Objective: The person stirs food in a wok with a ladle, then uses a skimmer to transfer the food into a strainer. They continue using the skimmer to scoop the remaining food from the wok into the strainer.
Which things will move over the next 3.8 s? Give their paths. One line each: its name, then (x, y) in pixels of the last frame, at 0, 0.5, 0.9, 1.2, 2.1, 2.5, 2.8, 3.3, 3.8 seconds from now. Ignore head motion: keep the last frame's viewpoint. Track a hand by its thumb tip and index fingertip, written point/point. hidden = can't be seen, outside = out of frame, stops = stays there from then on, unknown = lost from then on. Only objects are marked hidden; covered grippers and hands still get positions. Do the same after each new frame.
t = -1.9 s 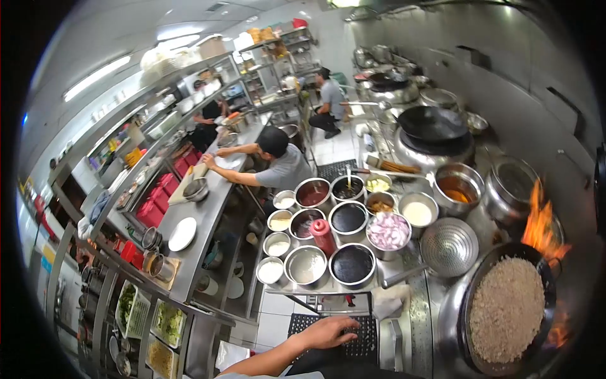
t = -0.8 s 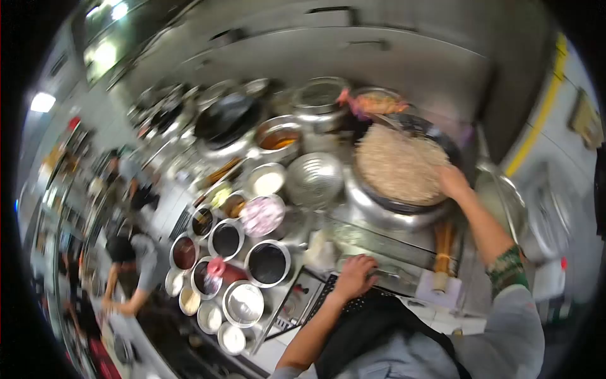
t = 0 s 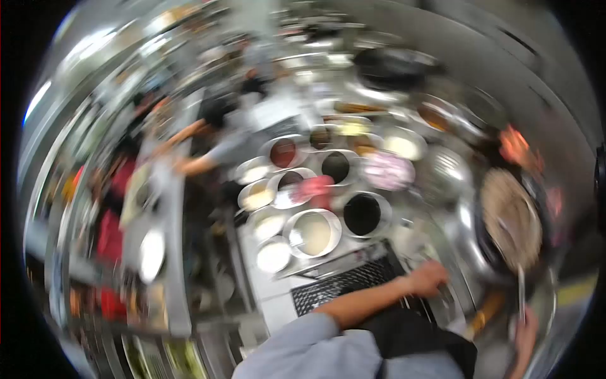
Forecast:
long-handled mesh skimmer: (511, 242) (522, 238) (522, 247) (545, 252) (556, 243) (545, 201) (529, 199) (543, 215) (519, 240)
right hand: (522, 319)/(526, 306) (516, 318)/(519, 305) (523, 328)/(525, 315) (544, 322)/(545, 310) (531, 303)/(535, 292) (541, 262)/(541, 252) (537, 263)/(536, 249) (536, 296)/(538, 283) (511, 320)/(515, 308)

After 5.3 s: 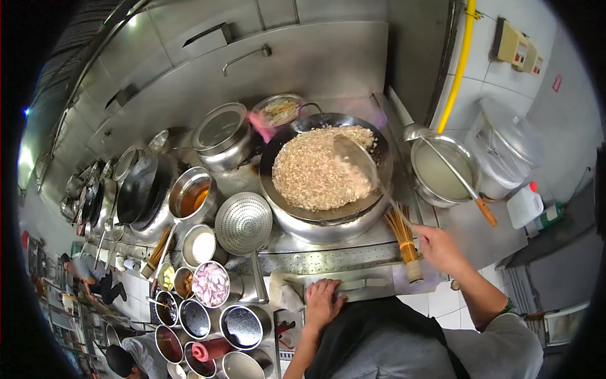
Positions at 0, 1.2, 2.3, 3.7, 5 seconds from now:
long-handled mesh skimmer: (367, 172) (355, 151) (320, 168) (357, 188) hidden
left hand: (344, 297)/(339, 281) (344, 295)/(337, 280) (343, 294)/(338, 280) outside/(221, 374) unknown
right hand: (425, 234)/(415, 223) (418, 177)/(406, 170) (402, 218)/(389, 209) (453, 213)/(442, 207) unknown

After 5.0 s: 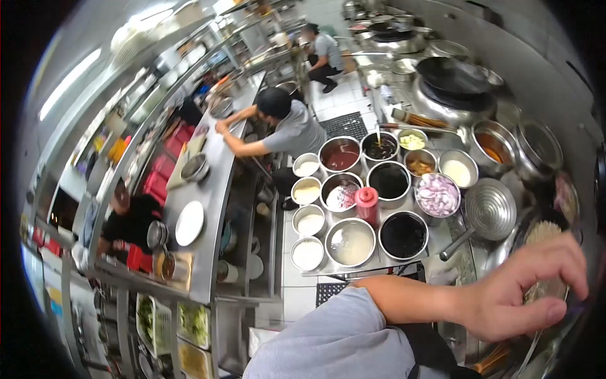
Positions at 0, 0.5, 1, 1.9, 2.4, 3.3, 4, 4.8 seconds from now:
long-handled mesh skimmer: hidden hidden (541, 250) hidden hidden hidden hidden (540, 310)
round plastic tub with small packets: hidden hidden hidden hidden hidden (243, 288) (178, 236) hidden
white plate: (189, 223) (189, 223) (189, 223) (189, 223) (189, 223) (183, 226) (180, 205) hidden

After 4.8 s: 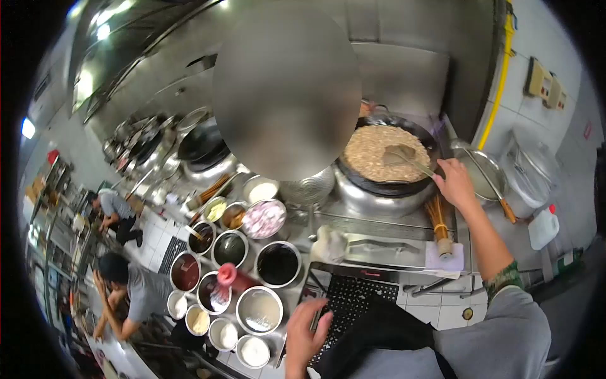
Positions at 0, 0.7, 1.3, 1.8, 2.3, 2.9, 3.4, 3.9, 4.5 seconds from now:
long-handled mesh skimmer: (407, 158) (418, 113) (384, 133) (423, 124) (401, 131) (407, 142) (401, 145) (436, 134) (430, 142)
left hand: (330, 314)/(325, 303) (389, 239)/(383, 236) (389, 237)/(385, 233) (389, 239)/(384, 235) stops
right hand: (435, 179)/(438, 162) (455, 140)/(450, 137) (436, 148)/(427, 144) (456, 152)/(451, 148) (452, 165)/(445, 159) (462, 176)/(456, 174) (455, 184)/(448, 181) (487, 162)/(479, 158) (467, 194)/(459, 185)

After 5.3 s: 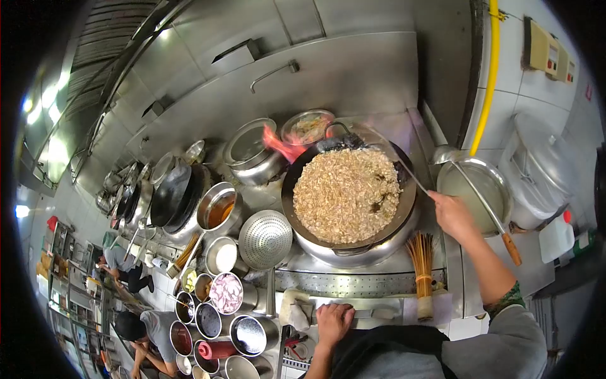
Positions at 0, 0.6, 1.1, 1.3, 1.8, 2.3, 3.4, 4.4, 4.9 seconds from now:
long-handled mesh skimmer: (383, 144) (352, 143) (327, 198) (345, 203) (335, 211) (338, 195) (380, 222) (393, 184) (356, 147)
right hand: (440, 204)/(431, 194) (412, 186)/(400, 178) (415, 215)/(397, 210) (443, 210)/(423, 203) (428, 225)/(409, 218) (407, 249)/(394, 239) (473, 253)/(461, 247) (462, 256)/(454, 243) (413, 197)/(402, 187)

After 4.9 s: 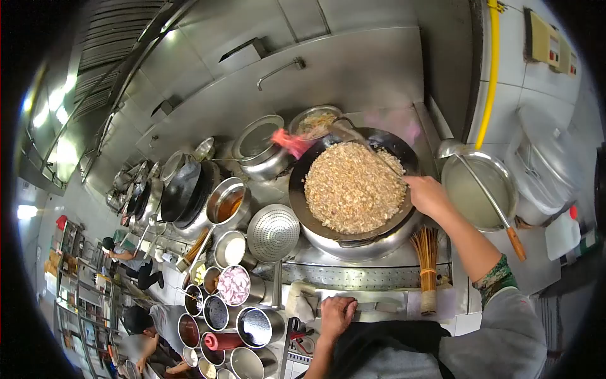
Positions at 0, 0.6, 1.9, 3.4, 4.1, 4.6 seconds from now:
long-handled mesh skimmer: (360, 140) (374, 151) (361, 175) (352, 189) (359, 195) hidden
left hand: (356, 303)/(352, 300) (355, 302)/(352, 300) (355, 302)/(352, 300) (352, 306)/(349, 305) (350, 328)/(346, 322) unknown
right hand: (416, 189)/(405, 180) (455, 177)/(439, 166) (447, 225)/(433, 216) (439, 223)/(430, 211) (430, 220)/(424, 212) unknown

